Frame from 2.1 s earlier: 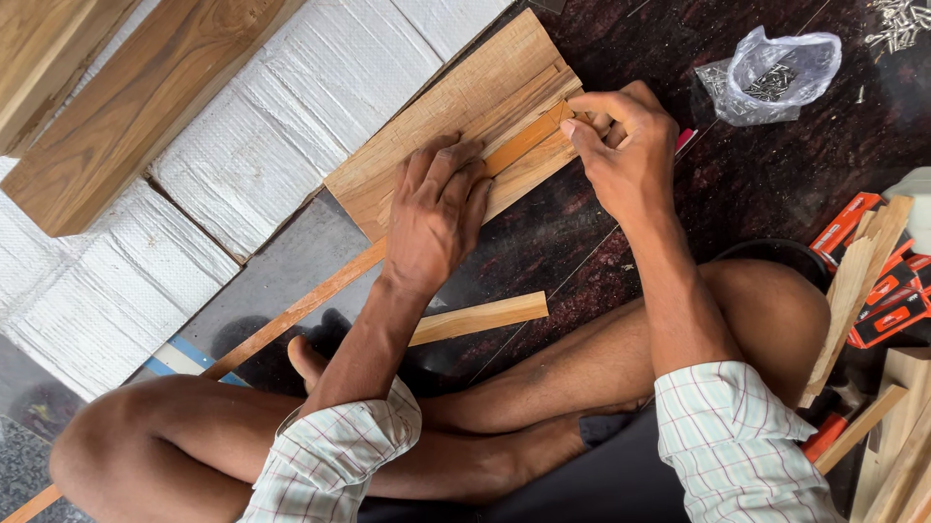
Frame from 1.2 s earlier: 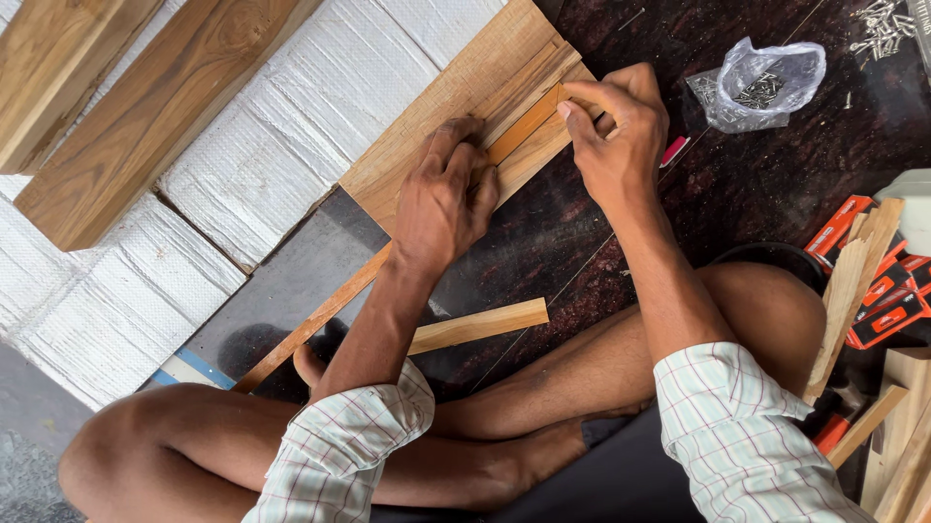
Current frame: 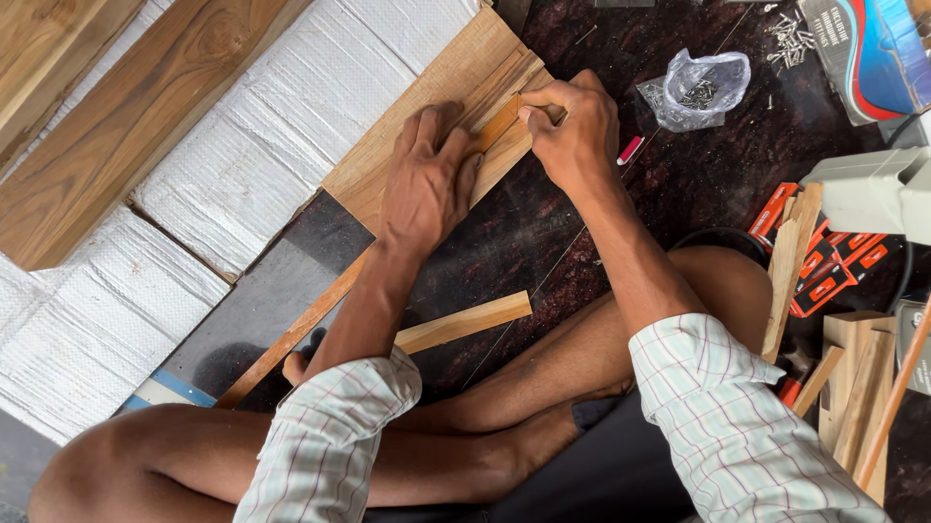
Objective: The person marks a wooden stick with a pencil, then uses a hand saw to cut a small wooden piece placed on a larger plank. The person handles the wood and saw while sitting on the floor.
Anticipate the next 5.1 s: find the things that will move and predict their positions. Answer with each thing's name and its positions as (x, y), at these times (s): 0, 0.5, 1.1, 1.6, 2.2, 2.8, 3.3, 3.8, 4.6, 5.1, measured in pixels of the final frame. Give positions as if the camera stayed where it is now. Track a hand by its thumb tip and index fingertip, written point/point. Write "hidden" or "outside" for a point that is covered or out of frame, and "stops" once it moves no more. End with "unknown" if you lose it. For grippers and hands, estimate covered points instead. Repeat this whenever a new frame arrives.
long thin orange-brown wooden strip: (323, 305) (320, 309) (315, 330) (304, 340) (503, 119) (312, 307) (321, 288) (359, 261) (373, 255) (360, 265)
left hand: (479, 153)/(474, 134) (486, 154)/(484, 116) (488, 149)/(489, 127) (477, 148)/(482, 125) (482, 146)/(484, 127) (475, 142)/(478, 117) (476, 144)/(476, 115) (483, 151)/(485, 126) stops
right hand: (524, 111)/(527, 97) (523, 112)/(524, 97) (637, 179)/(659, 143) (808, 422)/(813, 412) (734, 353)/(765, 342) (702, 126)/(720, 110) outside outside outside outside

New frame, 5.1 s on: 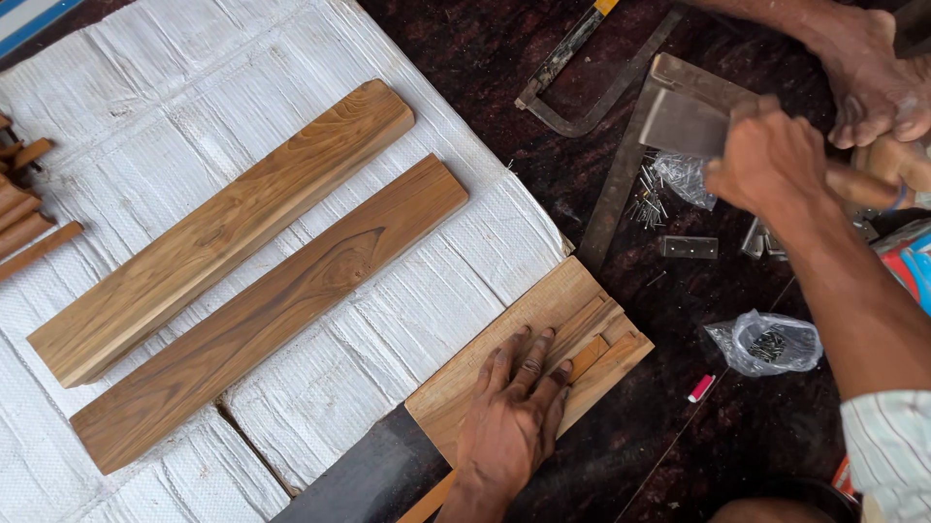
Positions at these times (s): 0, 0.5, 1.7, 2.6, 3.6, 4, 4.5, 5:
hacksaw with yellow and black blade: (599, 67) (599, 67) outside outside (783, 519) (824, 481) (780, 480) (669, 410)
scraper with wooden handle and blue collar: (793, 163) (760, 276) (800, 304) stops
long thin orange-brown wooden strip: (428, 501) (426, 503) outside outside outside outside (398, 519) (388, 481)
left hand: (565, 394)/(566, 366) (564, 395)/(564, 368) (571, 372)/(568, 347) (562, 385)/(563, 358) (607, 352)/(609, 328) (611, 348)/(613, 325) (626, 354)/(628, 331) (576, 337)/(574, 312)
right hand: (711, 169)/(747, 113) (712, 212)/(728, 180) outside outside outside outside outside (764, 490)/(750, 491)

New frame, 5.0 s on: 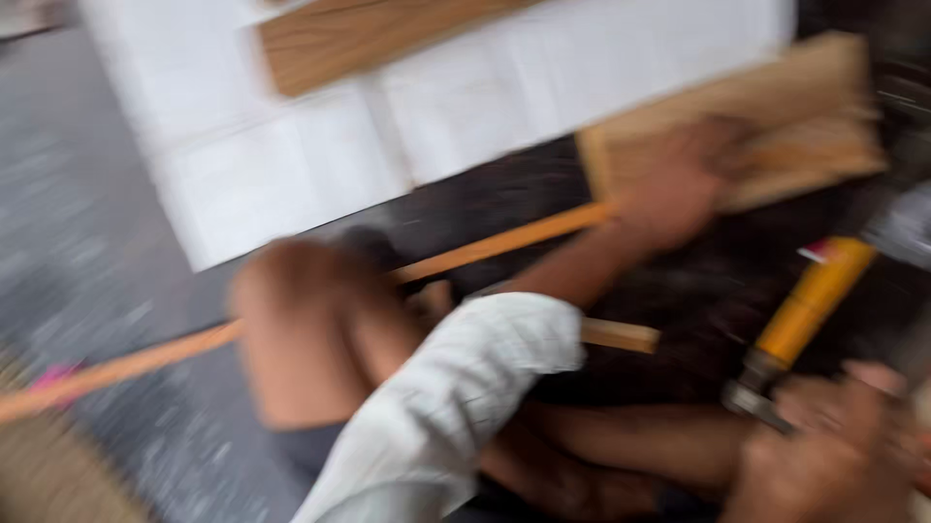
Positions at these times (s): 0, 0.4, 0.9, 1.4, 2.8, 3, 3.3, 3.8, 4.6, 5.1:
hacksaw with yellow and black blade: (858, 261) (927, 238) (875, 210) (874, 204) (857, 207) (857, 208) (856, 208) (854, 208) (852, 205) (864, 190)
long thin orange-brown wooden strip: (465, 254) (514, 233) (430, 272) (430, 276) (458, 271) (462, 270) (448, 274) (461, 268) (454, 271) (462, 267)
left hand: (737, 182)/(751, 153) (772, 183)/(764, 165) (774, 180)/(787, 156) (782, 160)/(786, 146) (792, 173)/(819, 136) stops
right hand: (901, 386)/(876, 386) (894, 365)/(854, 361) (822, 333)/(765, 359) (831, 326)/(762, 360) (837, 322)/(778, 374) (840, 322)/(778, 375) (833, 320)/(771, 377) (830, 318)/(771, 377) (826, 319)/(768, 374) (843, 301)/(788, 358)

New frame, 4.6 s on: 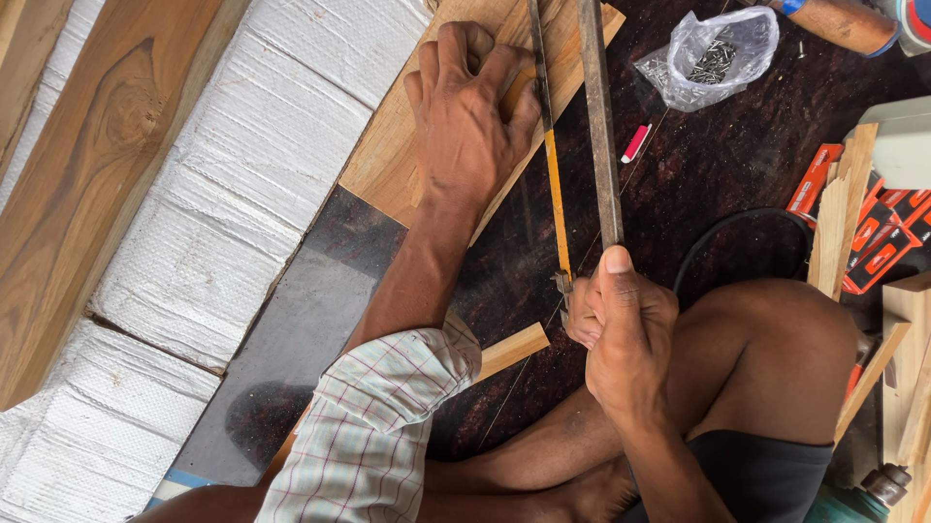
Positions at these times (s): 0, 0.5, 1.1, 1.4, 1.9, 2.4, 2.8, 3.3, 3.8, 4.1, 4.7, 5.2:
hacksaw with yellow and black blade: (576, 125) (574, 104) (576, 119) (573, 100) (572, 85) (572, 96) (566, 64) (563, 53) (560, 47) (567, 97) (561, 51) (559, 51)
long thin orange-brown wooden strip: (285, 447) (288, 442) (287, 447) (286, 446) (287, 444) (283, 453) (287, 448) (282, 453) (279, 461) (261, 483) (271, 471) (270, 477)
right hand: (624, 259)/(622, 333) (626, 231)/(627, 306) (632, 249)/(628, 320) (629, 238)/(625, 309) (624, 228)/(615, 295) (622, 225)/(618, 299) (623, 200)/(618, 274) (617, 185)/(613, 257) (620, 175)/(620, 255) (621, 221)/(614, 294) (621, 184)/(616, 259) (622, 178)/(618, 250)

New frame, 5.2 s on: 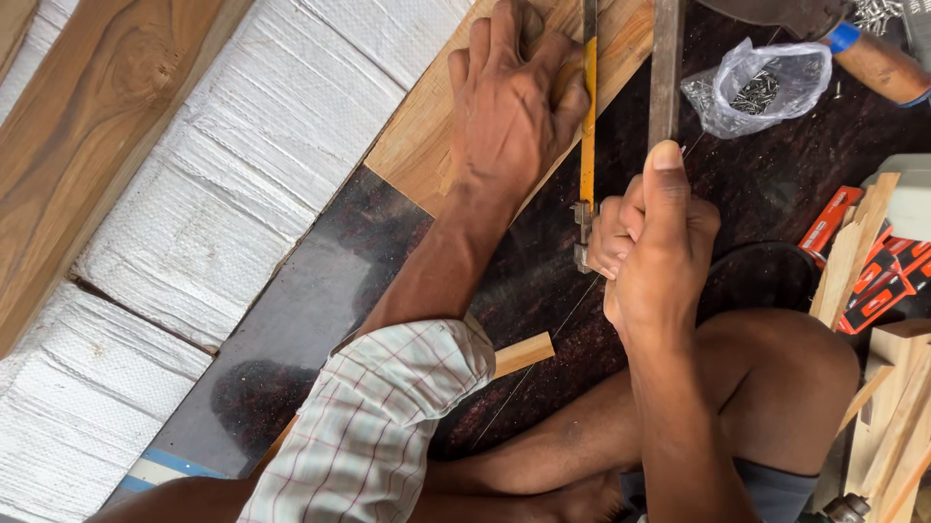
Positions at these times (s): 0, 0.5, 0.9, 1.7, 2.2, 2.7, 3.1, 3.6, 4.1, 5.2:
hacksaw with yellow and black blade: (627, 46) (632, 38) (628, 125) (628, 37) (627, 4) (626, 7) (633, 57) (631, 80) (628, 116) (635, 106)
right hand: (671, 184)/(652, 255) (678, 169)/(656, 247) (674, 248)/(651, 318) (676, 159)/(658, 240) (675, 124)/(654, 209) (681, 110)/(664, 202) (686, 167)/(664, 252) (679, 204)/(658, 283) (675, 235)/(654, 314) (687, 229)/(663, 308)

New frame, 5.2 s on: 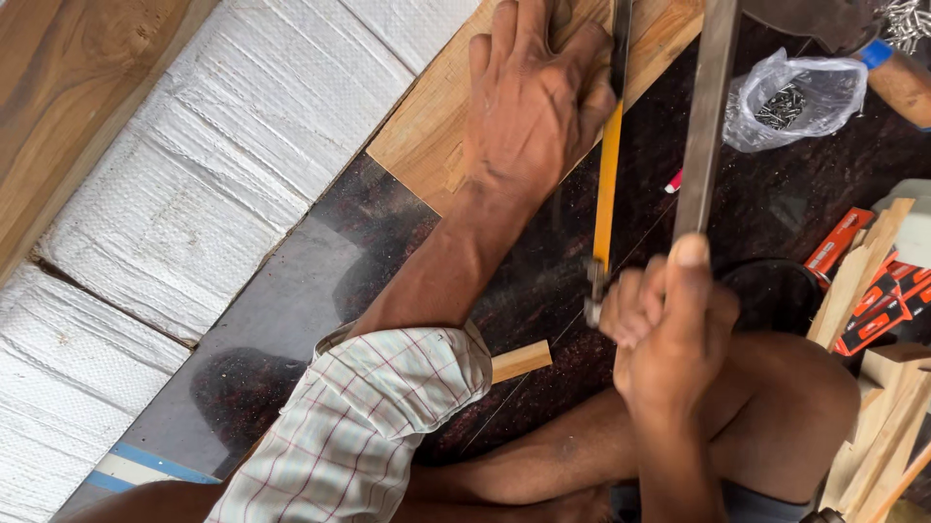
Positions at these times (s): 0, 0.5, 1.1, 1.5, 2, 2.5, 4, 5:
hacksaw with yellow and black blade: (662, 102) (660, 124) (666, 101) (670, 84) (665, 70) (625, 96) (625, 64) outside
long thin orange-brown wooden strip: hidden (262, 442) (256, 447) (250, 462) (247, 459) hidden hidden hidden
left hand: (596, 85)/(594, 42) (595, 86)/(594, 44) (598, 85)/(595, 43) (598, 85)/(588, 58) (600, 79)/(597, 37) (603, 82)/(593, 50) (598, 80)/(595, 45) (564, 116)/(567, 70)
right hand: (705, 233)/(671, 310) (699, 242)/(668, 319) (709, 225)/(673, 305) (711, 214)/(677, 290) (711, 180)/(677, 264) (742, 111)/(695, 211) (752, 87)/(705, 192) (739, 66)/(679, 159)

